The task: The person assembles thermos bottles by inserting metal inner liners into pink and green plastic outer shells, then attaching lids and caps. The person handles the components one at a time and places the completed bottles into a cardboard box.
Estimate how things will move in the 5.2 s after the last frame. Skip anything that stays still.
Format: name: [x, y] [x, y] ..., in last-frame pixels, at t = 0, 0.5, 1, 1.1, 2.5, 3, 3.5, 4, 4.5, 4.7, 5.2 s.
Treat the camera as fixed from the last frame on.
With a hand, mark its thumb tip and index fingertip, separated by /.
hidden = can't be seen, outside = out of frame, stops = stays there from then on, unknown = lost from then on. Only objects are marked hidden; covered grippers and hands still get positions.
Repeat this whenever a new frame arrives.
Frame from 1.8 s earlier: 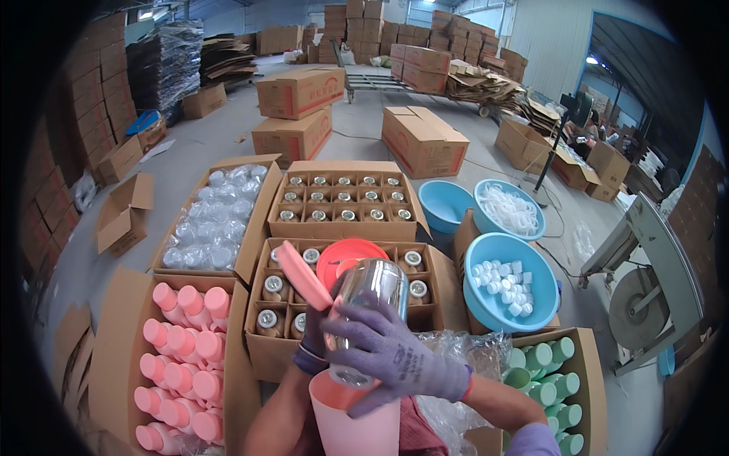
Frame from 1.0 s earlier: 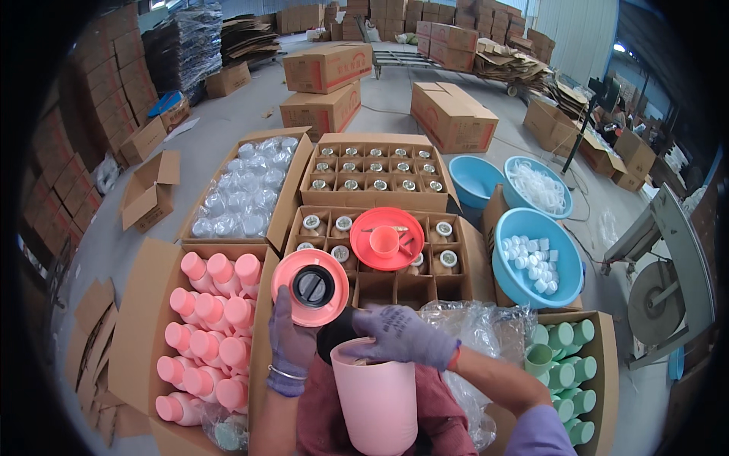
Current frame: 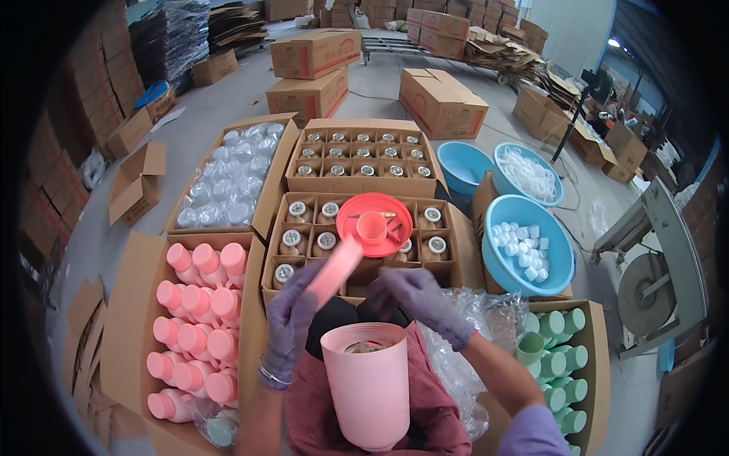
pink thermos shell: [368, 388] [370, 397] [424, 401] [421, 413] [419, 399] [401, 417] [383, 417] [373, 384] [377, 408] [386, 410] [369, 396]
pink base lid with black center: [334, 274] [364, 344] [467, 352] [463, 374] [472, 371] [427, 372] [386, 377] [373, 368] [385, 370] [403, 366] [370, 348]
red hand tool: [395, 231] [395, 231] [395, 231] [395, 231] [395, 231] [395, 231] [395, 231] [389, 232] [413, 248] [397, 325] [371, 266]
left hand: [312, 292]/[318, 267] [357, 357]/[357, 336] [374, 391]/[377, 382] [379, 395]/[384, 390] [370, 363]/[382, 364] [355, 404]/[343, 370] [341, 408]/[340, 394] [326, 375]/[335, 376] [332, 374]/[343, 372] [347, 380]/[354, 373] [348, 429]/[323, 384]
right hand: [381, 276]/[371, 292] [361, 312]/[339, 317] [454, 349]/[441, 323] [450, 377]/[430, 339] [469, 345]/[459, 314] [425, 409]/[391, 355] [352, 374]/[346, 363] [381, 245]/[382, 231] [405, 271]/[400, 259] [397, 348]/[398, 324] [367, 284]/[372, 277]

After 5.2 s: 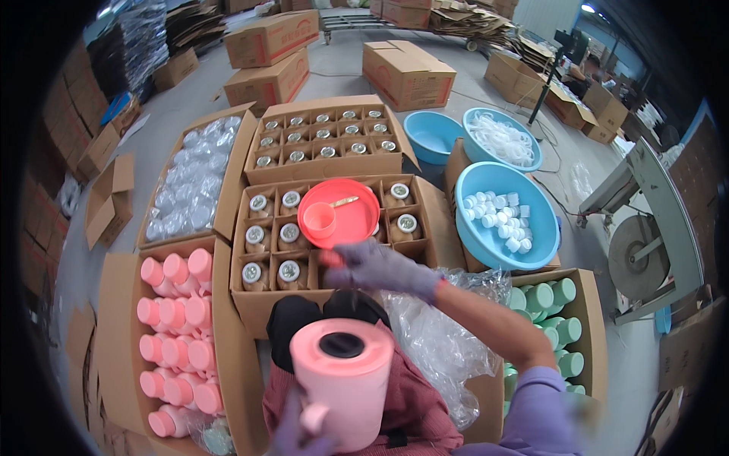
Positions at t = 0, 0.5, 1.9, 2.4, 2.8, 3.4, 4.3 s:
pink thermos shell: [344, 399] [257, 349] [228, 294] [242, 296] [346, 390] [337, 393] [337, 393]
pink base lid with black center: [342, 347] hidden [187, 323] [189, 309] hidden hidden hidden
red hand tool: [331, 259] [366, 214] stops
pink cup cap: [319, 219] [319, 219] [317, 216] [298, 281] [353, 290] [318, 340] [318, 340]
clear plastic bag: hidden hidden hidden hidden hidden [443, 298] [354, 96]
left hand: [327, 435]/[298, 388] [271, 388]/[266, 372] [232, 345]/[235, 333] [249, 341]/[250, 333] [297, 381]/[304, 371] [259, 339]/[263, 311] [352, 175]/[353, 167]
right hand: [329, 279]/[337, 269] [444, 181]/[444, 182] [318, 230]/[326, 206] [318, 301]/[300, 251] [332, 277]/[313, 263] [471, 270]/[476, 262] [404, 44]/[388, 15]

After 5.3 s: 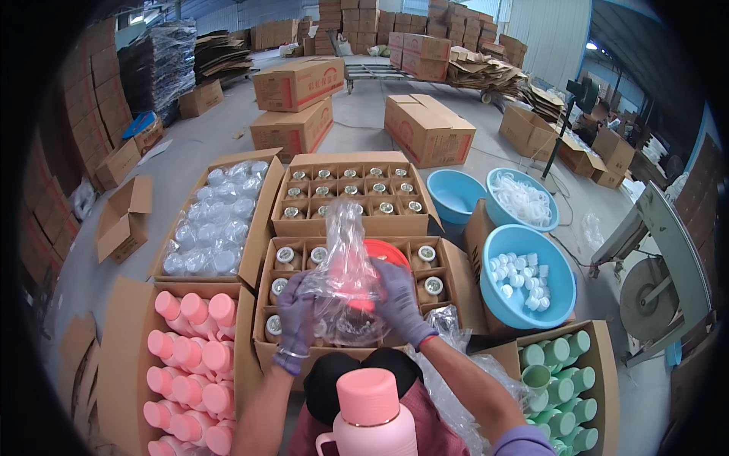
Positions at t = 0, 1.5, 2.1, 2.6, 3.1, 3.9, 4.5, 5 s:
pink thermos shell: [374, 438] [387, 410] [554, 433] outside outside outside outside outside
pink base lid with black center: hidden [399, 438] outside hidden hidden hidden hidden hidden
pink cup cap: [367, 396] hidden [545, 391] outside outside outside outside outside
clear plastic bag: [344, 274] [387, 406] [545, 432] outside outside outside outside outside
green thermos shell: hidden outside outside [665, 410] [384, 414] [365, 441] [330, 437] [335, 435]
green cup cap: hidden hidden outside hidden outside [373, 284] [359, 276] [359, 276]
green base lid with black center: hidden hidden hidden [674, 383] [356, 370] [350, 406] [305, 385] [309, 384]
left hand: [313, 294]/[315, 279] [368, 432]/[377, 425] [502, 452]/[505, 453] outside/[534, 454] [338, 368]/[343, 339] [304, 389]/[318, 386] [284, 381]/[272, 355] [288, 387]/[279, 361]
right hand: [369, 300]/[374, 263] outside outside unknown

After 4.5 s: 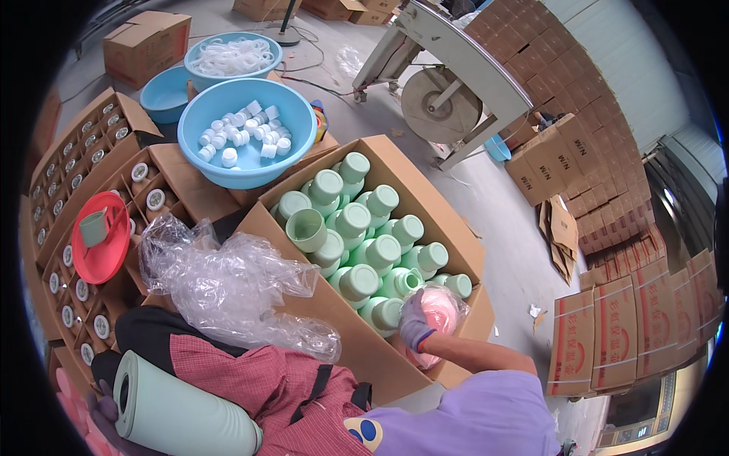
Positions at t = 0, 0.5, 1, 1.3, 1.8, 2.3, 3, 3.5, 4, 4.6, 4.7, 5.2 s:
pink thermos shell: [433, 319] [452, 325] [457, 310] [438, 318] hidden hidden hidden hidden hidden hidden hidden hidden
pink cup cap: [439, 308] [469, 332] [471, 302] [447, 312] hidden hidden hidden hidden hidden hidden hidden hidden
clear plastic bag: [436, 310] [452, 319] [457, 306] [442, 314] hidden hidden hidden hidden hidden hidden hidden hidden
green thermos shell: [188, 420] [188, 413] [183, 414] [181, 414] [218, 410] [229, 401] [216, 384] [216, 384] [216, 384] [216, 384] [216, 384] [214, 397]
green base lid with black center: [124, 394] [126, 391] [122, 392] [123, 390] [136, 401] [129, 385] [106, 329] [76, 290] [71, 258] [112, 409] [92, 396] [124, 374]
silver inner liner: [155, 201] [155, 201] [155, 201] [155, 201] [155, 201] [155, 201] [155, 201] [166, 200] [85, 238] [150, 387] [156, 384] hidden
left hand: [108, 409]/[91, 392] [117, 410]/[97, 392] [113, 409]/[96, 392] [107, 407]/[93, 380] [117, 409]/[123, 387] [111, 406]/[106, 376] [96, 352]/[90, 326] [71, 314]/[67, 300] [98, 270]/[97, 249] [105, 422]/[102, 387] [93, 419]/[88, 391] [111, 398]/[120, 377]
right hand: [404, 328]/[406, 315] [429, 332]/[428, 320] [433, 325]/[425, 318] [411, 323]/[404, 314] [162, 416]/[139, 407] [159, 397]/[124, 381] [105, 277]/[108, 292] [171, 209]/[162, 190] [118, 298]/[87, 269] [149, 385]/[141, 369] [161, 389]/[157, 369] [125, 331]/[123, 340]

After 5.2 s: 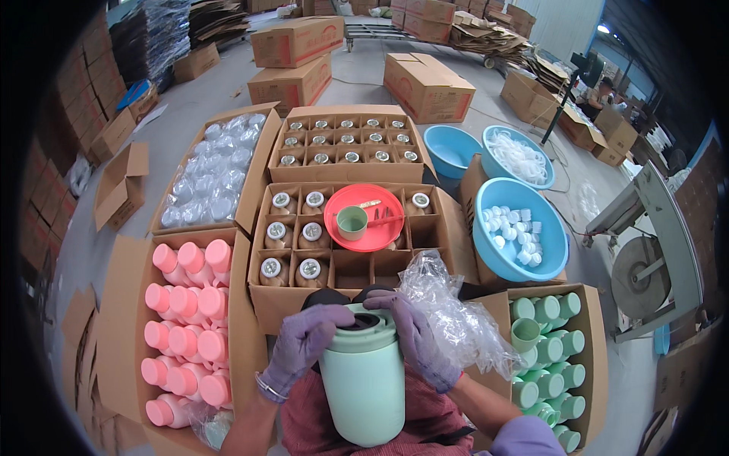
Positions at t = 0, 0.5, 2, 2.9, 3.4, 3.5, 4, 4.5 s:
green thermos shell: [364, 388] [367, 400] [407, 365] [379, 380] [380, 431] [373, 427] [326, 446] [264, 337]
green base lid with black center: [359, 324] [357, 344] [490, 365] [428, 338] [412, 405] [407, 393] [337, 420] hidden
left hand: [338, 328]/[348, 321] [343, 358]/[349, 348] [379, 388]/[391, 373] [352, 369]/[362, 361] [373, 395]/[379, 374] [360, 392]/[362, 363] [293, 440]/[293, 431] [246, 367]/[251, 373]
right hand: [398, 304]/[372, 304] [385, 319]/[356, 326] [476, 354]/[455, 327] [474, 341]/[460, 324] [413, 418]/[421, 392] [408, 411]/[417, 388] [349, 422]/[352, 400] [502, 246]/[500, 236]

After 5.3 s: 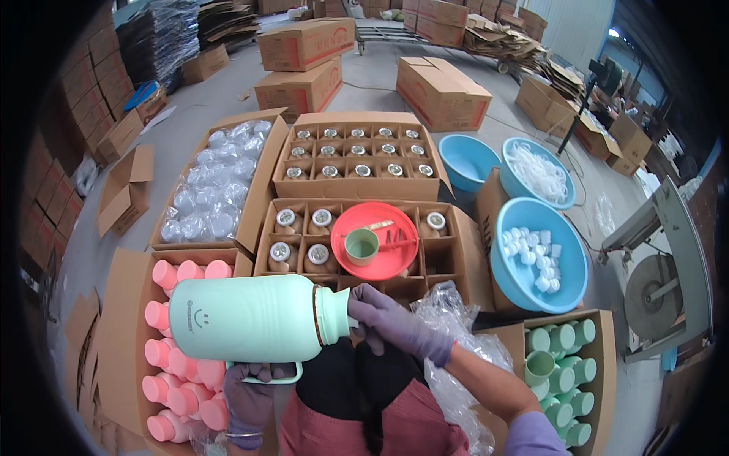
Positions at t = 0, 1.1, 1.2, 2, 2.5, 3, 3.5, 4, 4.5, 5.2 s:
green thermos shell: [253, 319] [283, 310] [268, 288] [365, 437] [365, 437] [365, 437] [365, 437] [388, 423] [223, 442] [199, 427]
green cup cap: [361, 246] [376, 298] [389, 289] [362, 384] [362, 384] [362, 384] [362, 384] [363, 373] [257, 416] [173, 415]
green base lid with black center: hidden [189, 353] [166, 330] hidden hidden hidden hidden hidden hidden hidden
clear plastic bag: hidden hidden hidden hidden [444, 334] [391, 282] [347, 374] [384, 402] [233, 444] [186, 421]
left hand: [242, 367]/[250, 366] [270, 372]/[273, 359] [271, 371]/[282, 361] outside [417, 438]/[437, 419] [356, 314]/[370, 292] outside/[291, 440] [320, 451]/[313, 418] outside [164, 440]/[164, 436]
right hand: [352, 302]/[354, 304] [384, 281]/[356, 271] [382, 299]/[386, 256] [496, 294]/[493, 289] [427, 308]/[428, 292] [462, 336]/[461, 324] outside outside outside [313, 419]/[298, 409]

